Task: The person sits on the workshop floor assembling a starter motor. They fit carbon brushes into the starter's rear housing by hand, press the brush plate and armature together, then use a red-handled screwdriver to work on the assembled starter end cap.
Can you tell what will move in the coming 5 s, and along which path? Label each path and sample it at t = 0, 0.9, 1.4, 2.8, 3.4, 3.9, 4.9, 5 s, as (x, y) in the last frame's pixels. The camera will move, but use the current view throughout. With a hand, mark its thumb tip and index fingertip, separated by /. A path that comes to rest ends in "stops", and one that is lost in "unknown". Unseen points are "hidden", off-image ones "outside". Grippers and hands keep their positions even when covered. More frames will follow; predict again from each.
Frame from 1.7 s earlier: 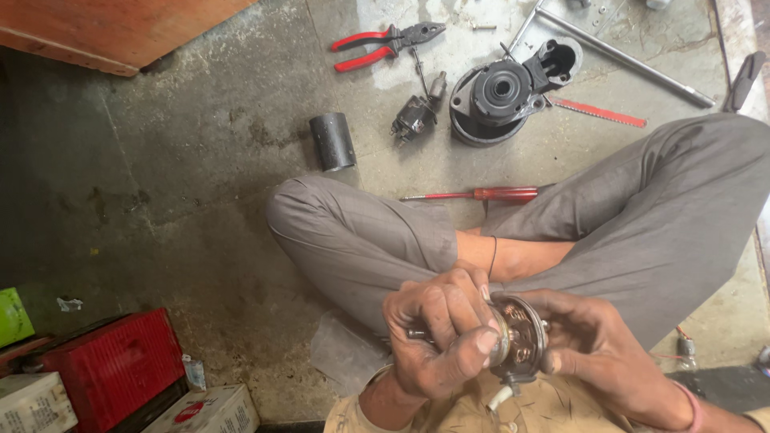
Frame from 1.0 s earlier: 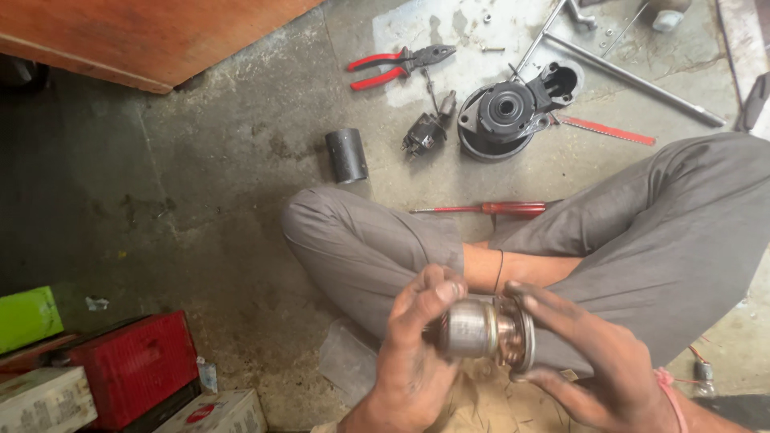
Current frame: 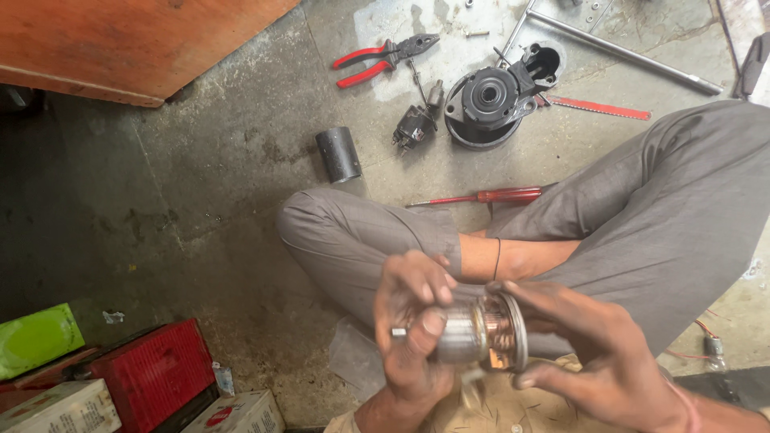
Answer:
starter armature with brush plate and end cap: (473, 333) (463, 326) (464, 332) (462, 320) (458, 298) (468, 296) (482, 309) (486, 312)
left hand: (436, 316)/(422, 310) (436, 289)/(417, 267) (422, 332)/(426, 290) (385, 279)/(410, 295) (375, 246)/(408, 271) (390, 249)/(418, 269) (409, 305)/(429, 297) (410, 312)/(430, 305)
right hand: (530, 376)/(516, 292) (509, 361)/(508, 307) (516, 343)/(472, 305) (501, 363)/(509, 301) (505, 337)/(502, 300) (517, 334)/(518, 278) (526, 354)/(542, 278) (526, 365)/(548, 286)

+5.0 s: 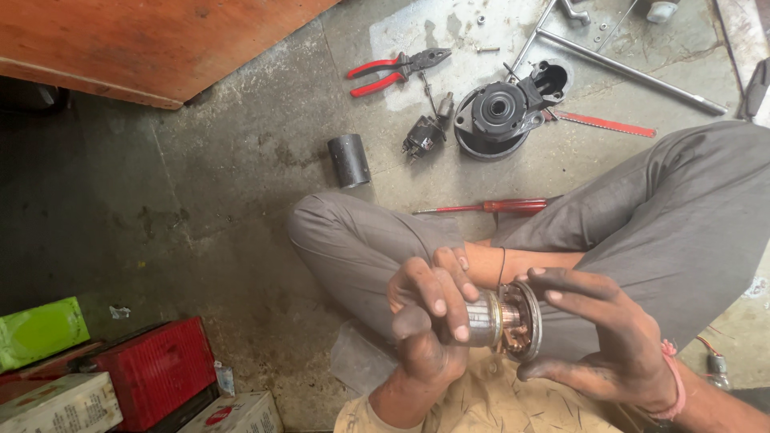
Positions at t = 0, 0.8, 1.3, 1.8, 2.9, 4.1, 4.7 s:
starter armature with brush plate and end cap: (488, 319) (487, 332) (484, 326) (486, 324) (472, 309) (504, 329) (501, 335)
left hand: (414, 314)/(433, 309) (382, 383)/(432, 330) (424, 337)/(433, 317) (431, 323)/(434, 310) (444, 305)/(440, 265) (497, 383)/(484, 256) (497, 427)/(493, 287)
right hand: (526, 374)/(550, 295) (529, 382)/(529, 298) (532, 364)/(522, 296) (538, 349)/(521, 302) (513, 363)/(529, 291) (562, 306)/(506, 301) (556, 312)/(503, 303)

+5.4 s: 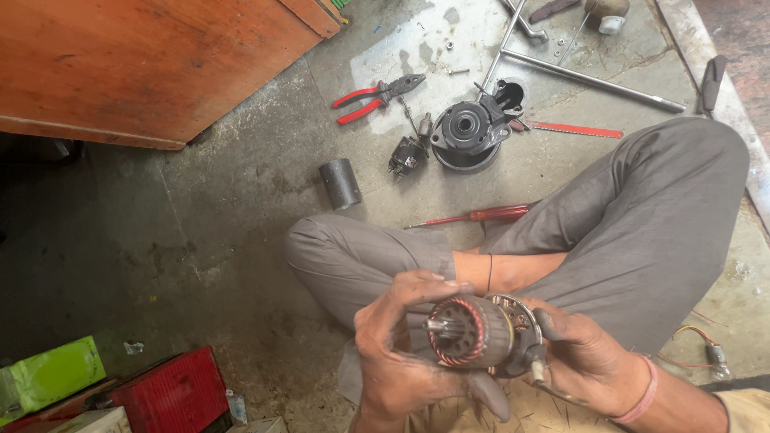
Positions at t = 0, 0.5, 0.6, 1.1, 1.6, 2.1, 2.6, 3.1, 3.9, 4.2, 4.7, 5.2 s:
starter armature with brush plate and end cap: (481, 333) (469, 327) (467, 328) (467, 325) (465, 325) (465, 316) (470, 309) (454, 312) (415, 213) (429, 211) (440, 225) (454, 243)
red-handled screwdriver: (470, 216) (470, 216) (470, 216) (470, 216) (470, 216) (470, 216) (470, 216) (470, 216) (489, 196) (540, 210) (593, 220) (585, 248)
left hand: (498, 398)/(450, 292) (473, 392)/(425, 298) (463, 391)/(425, 298) (449, 340)/(430, 304) (452, 340)/(430, 304) (465, 345)/(435, 288) (460, 345)/(457, 267) (461, 369)/(452, 268) (429, 226)/(419, 184) (445, 227)/(436, 184) (451, 248)/(455, 201) (460, 268)/(475, 227)
right hand: (544, 311)/(488, 308) (524, 376)/(515, 291) (518, 383)/(515, 300) (520, 371)/(509, 296) (520, 358)/(507, 296) (522, 313)/(496, 297) (506, 305)/(501, 298) (494, 323)/(497, 310) (515, 201)/(517, 188) (571, 220)/(584, 208) (623, 240)/(653, 223) (620, 264)/(640, 242)

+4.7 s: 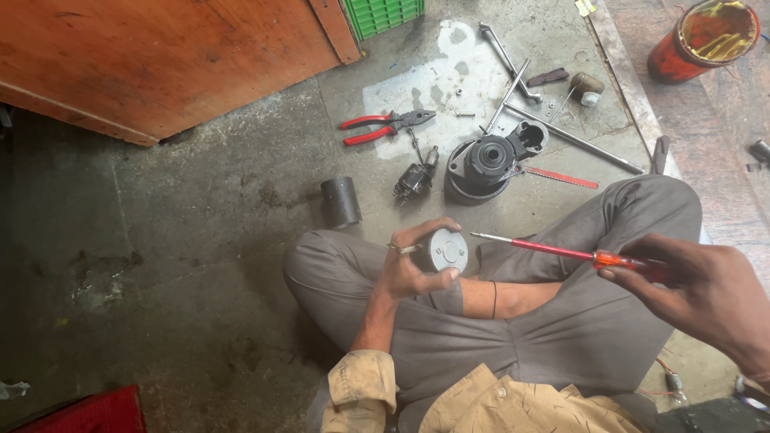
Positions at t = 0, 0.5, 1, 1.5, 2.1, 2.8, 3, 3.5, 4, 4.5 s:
starter armature with brush plate and end cap: (442, 251) (454, 270) (456, 272) (457, 272) (457, 271) (453, 270) (452, 274) (447, 281) (440, 272) (445, 273)
red-handled screwdriver: (581, 255) (576, 279) (578, 281) (578, 281) (578, 282) (569, 289) (567, 290) (561, 294) (552, 279) (552, 283)
left hand: (452, 274)/(456, 230) (460, 295)/(474, 256) (461, 296)/(474, 258) (464, 295)/(475, 258) (464, 294)/(476, 259) (465, 290)/(472, 257) (462, 296)/(469, 262) (453, 302)/(465, 268) stops
right hand: (603, 274)/(623, 262) (602, 296)/(614, 277) (605, 298)/(620, 280) (603, 295)/(618, 281) (602, 297)/(617, 282) (600, 314)/(608, 296) (598, 305)/(602, 292) (585, 311)/(577, 290) (592, 310)/(563, 267) (601, 317)/(572, 273)

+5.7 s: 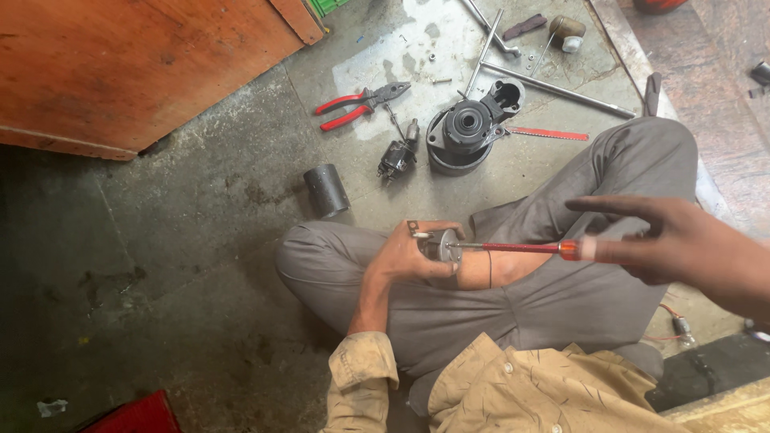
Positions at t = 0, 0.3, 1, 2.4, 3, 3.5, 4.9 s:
starter armature with brush plate and end cap: (440, 245) (441, 243) (442, 243) (414, 247) (416, 251) (434, 252) (439, 251)
red-handled screwdriver: (547, 248) (546, 244) (548, 240) (516, 240) (517, 246) (541, 251) (549, 251)
left hand: (449, 269)/(457, 236) (451, 268)/(458, 236) (450, 269)/(459, 236) (426, 264)/(434, 233) (428, 270)/(437, 236) (443, 276)/(448, 235) (446, 274)/(456, 240)
right hand: (593, 231)/(584, 212) (596, 266)/(579, 232) (588, 265)/(588, 225) (550, 257)/(562, 236) (545, 252)/(547, 242) (579, 263)/(569, 236) (592, 279)/(580, 240)

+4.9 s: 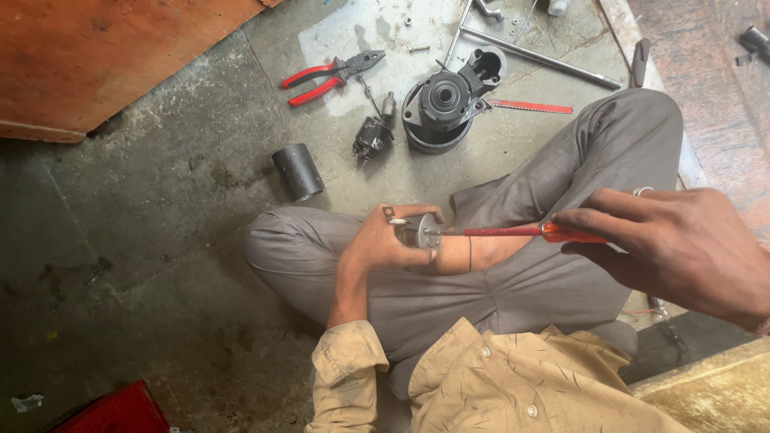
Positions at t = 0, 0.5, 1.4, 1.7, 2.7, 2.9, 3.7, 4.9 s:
red-handled screwdriver: (529, 231) (529, 229) (530, 228) (530, 225) (533, 252) stops
right hand: (572, 259)/(560, 219) (563, 256)/(577, 221) (564, 262)/(566, 200) (569, 239)/(554, 208) (562, 267)/(550, 242) (558, 266)/(546, 242) (551, 261)/(544, 248) (559, 250)/(566, 284)

